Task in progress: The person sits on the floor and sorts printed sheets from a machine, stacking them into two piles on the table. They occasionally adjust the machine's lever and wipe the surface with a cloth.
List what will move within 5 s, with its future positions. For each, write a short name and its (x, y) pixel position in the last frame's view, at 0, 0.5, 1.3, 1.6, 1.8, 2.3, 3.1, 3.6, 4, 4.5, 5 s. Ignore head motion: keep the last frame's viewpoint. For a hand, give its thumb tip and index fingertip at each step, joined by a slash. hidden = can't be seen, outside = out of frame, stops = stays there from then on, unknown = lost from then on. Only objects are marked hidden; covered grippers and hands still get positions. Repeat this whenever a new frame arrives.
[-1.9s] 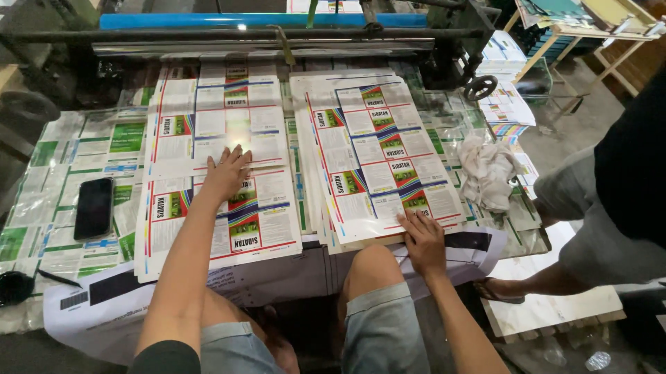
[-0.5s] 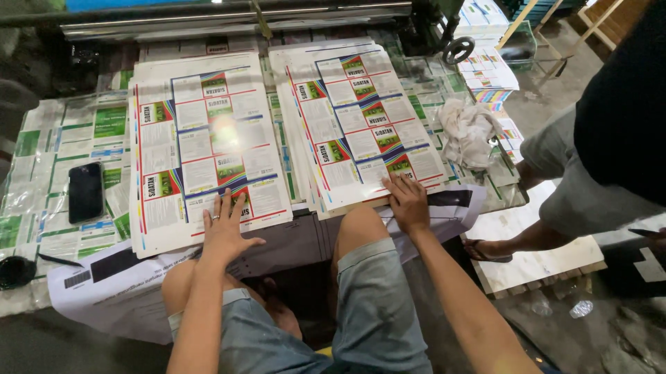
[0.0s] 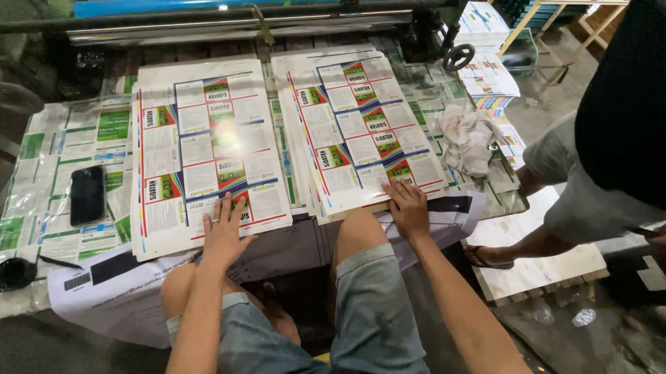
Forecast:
left hand: (256, 238)/(242, 198) (255, 238)/(241, 198) (253, 239)/(239, 200) (255, 240)/(241, 201) (255, 239)/(242, 200) (255, 240)/(242, 199) (262, 232)/(244, 196) (340, 181)/(319, 144) (377, 156)/(360, 140) (372, 157)/(360, 144) (371, 148)/(360, 137)
right hand: (391, 201)/(384, 184) (391, 202)/(385, 185) (390, 202)/(383, 185) (391, 202)/(385, 185) (392, 201)/(385, 185) (392, 201)/(386, 184) (409, 188)/(403, 165) (511, 115)/(512, 97) (508, 55)/(512, 49) (498, 14)/(494, 20) (451, 58)/(447, 65)

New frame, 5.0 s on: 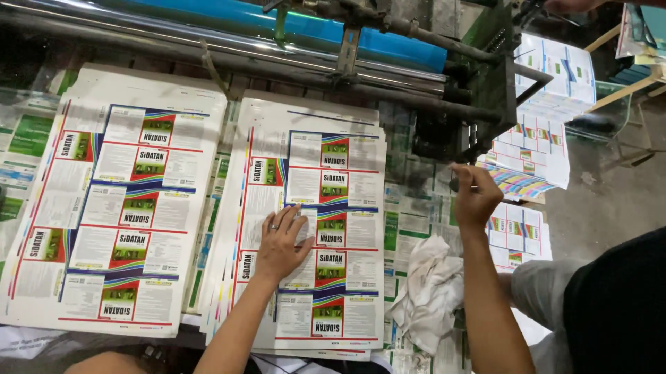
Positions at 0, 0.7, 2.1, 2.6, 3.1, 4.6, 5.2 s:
crumpled white cloth: (429, 294) (432, 277) (391, 264) stops
metal open-ended wrench: hidden hidden (570, 132) (563, 26) (551, 32) (536, 27) (501, 30)
left hand: (312, 239)/(304, 221) (313, 231)/(305, 213) (373, 221)/(363, 202) (373, 222)/(365, 205) (375, 222)/(365, 204) stops
right hand: (462, 167)/(457, 168) (429, 226)/(441, 209) (576, 144)/(569, 146) (568, 34)/(566, 41) (551, 35)/(552, 43) (529, 26)/(524, 31) (502, 14)/(499, 34)

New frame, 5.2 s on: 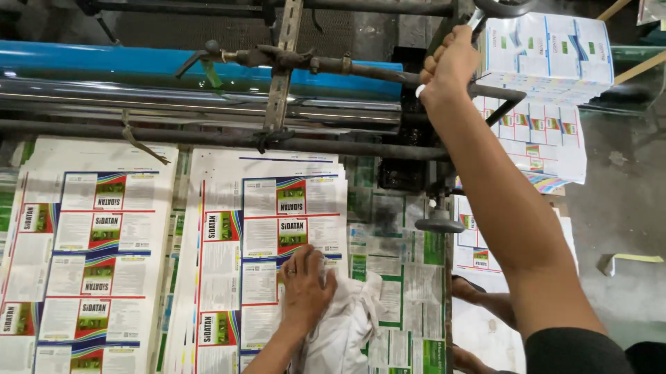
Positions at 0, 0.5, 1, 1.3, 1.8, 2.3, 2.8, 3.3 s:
crumpled white cloth: (341, 325) (341, 325) (341, 325) (341, 325) (341, 325) (341, 325) (327, 311) (420, 355)
metal open-ended wrench: (458, 44) (447, 37) (455, 38) (459, 38) (467, 39) (498, 159) hidden hidden
left hand: (330, 271)/(317, 251) (333, 269)/(321, 249) (333, 266)/(322, 245) (333, 265)/(322, 247) (332, 265)/(322, 247) (331, 253)/(322, 235) (229, 321)/(208, 296) (205, 354)/(178, 316)
right hand: (458, 24)/(454, 48) (461, 0)/(447, 27) unknown

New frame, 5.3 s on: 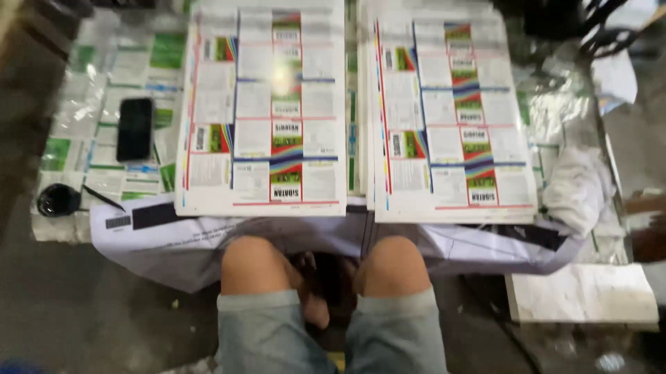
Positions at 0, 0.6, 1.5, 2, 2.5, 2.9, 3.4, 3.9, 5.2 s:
printed SIDATAN sheet: (265, 104) (254, 123) (226, 141) (249, 104) (259, 63) (261, 48) (258, 32) (258, 32) hidden
printed SIDATAN sheet: (453, 114) (446, 133) (445, 145) (445, 127) (449, 127) (446, 120) (435, 98) (433, 70) (443, 38)
printed SIDATAN sheet: hidden hidden (262, 233) (262, 233) (262, 233) (262, 233) (247, 159) (252, 139) (244, 157)
printed SIDATAN sheet: hidden hidden (428, 234) (428, 234) (428, 234) (428, 234) (428, 234) (428, 234) (456, 162)
right hand: (487, 310)/(490, 307) (442, 243)/(432, 214) (465, 227)/(459, 209) (444, 227)/(439, 210) (443, 225)/(441, 205) (449, 214)/(440, 192) (417, 203)/(425, 172) (417, 166)/(425, 134) (456, 235)/(451, 223)

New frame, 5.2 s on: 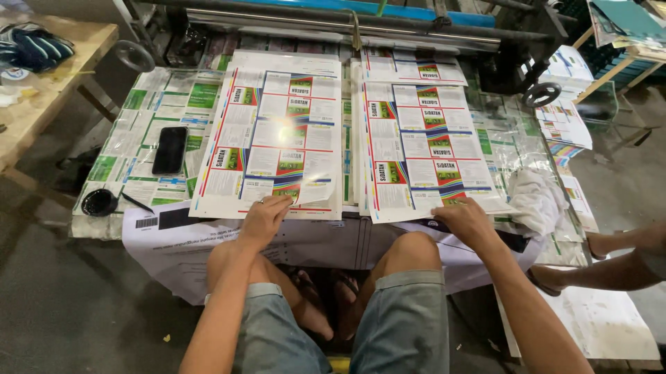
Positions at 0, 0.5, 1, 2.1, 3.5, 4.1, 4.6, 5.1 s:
printed SIDATAN sheet: (273, 140) (272, 138) (272, 135) (276, 85) (283, 44) hidden hidden hidden
printed SIDATAN sheet: (429, 151) (427, 145) (427, 133) (428, 126) (409, 89) (411, 67) (411, 67) hidden
printed SIDATAN sheet: hidden hidden hidden (271, 180) (269, 135) stops
printed SIDATAN sheet: hidden hidden hidden (419, 221) (419, 221) (421, 158) (424, 150) (424, 144)
left hand: (287, 209)/(290, 200) (287, 210)/(290, 202) (285, 207)/(288, 197) (284, 147)/(295, 133) (276, 224)/(280, 201) (277, 206)/(277, 202) (280, 209)/(280, 201) (279, 205)/(281, 198)
right hand: (438, 220)/(433, 211) (434, 221)/(440, 218) (439, 197)/(441, 196) (430, 213)/(427, 196) (406, 159)/(409, 136) (426, 234)/(421, 196) (441, 220)/(432, 215) (436, 211)/(443, 207)

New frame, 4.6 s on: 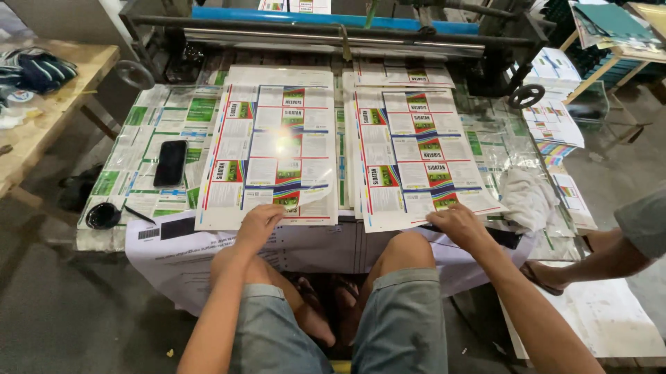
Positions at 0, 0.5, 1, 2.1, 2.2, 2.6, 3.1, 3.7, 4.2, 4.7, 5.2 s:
printed SIDATAN sheet: (273, 148) (272, 148) (273, 139) (279, 93) (278, 87) (286, 70) (286, 70) hidden hidden hidden hidden
printed SIDATAN sheet: (418, 156) (418, 150) (418, 147) (412, 134) (410, 132) (407, 123) (411, 105) (411, 95) (398, 75) (398, 75) hidden
printed SIDATAN sheet: hidden hidden hidden (267, 181) (267, 181) (268, 164) (272, 156) (272, 146) (271, 122) (275, 105) (277, 96)
left hand: (283, 217)/(282, 209) (281, 213)/(283, 206) (280, 210)/(289, 197) (282, 145)/(292, 132) (282, 149)/(291, 131) (295, 220)/(289, 190) (292, 237)/(293, 213) (284, 218)/(290, 200) (282, 188)/(289, 175) (286, 166)/(293, 154) (290, 149)/(295, 134)
right hand: (439, 223)/(430, 218) (434, 214)/(440, 210) (430, 215)/(423, 201) (430, 214)/(423, 197) (433, 211)/(426, 193) (412, 210)/(414, 187) (409, 180)/(411, 158) (404, 177)/(410, 151) (427, 229)/(416, 208) (430, 225)/(424, 209) (429, 219)/(423, 202)

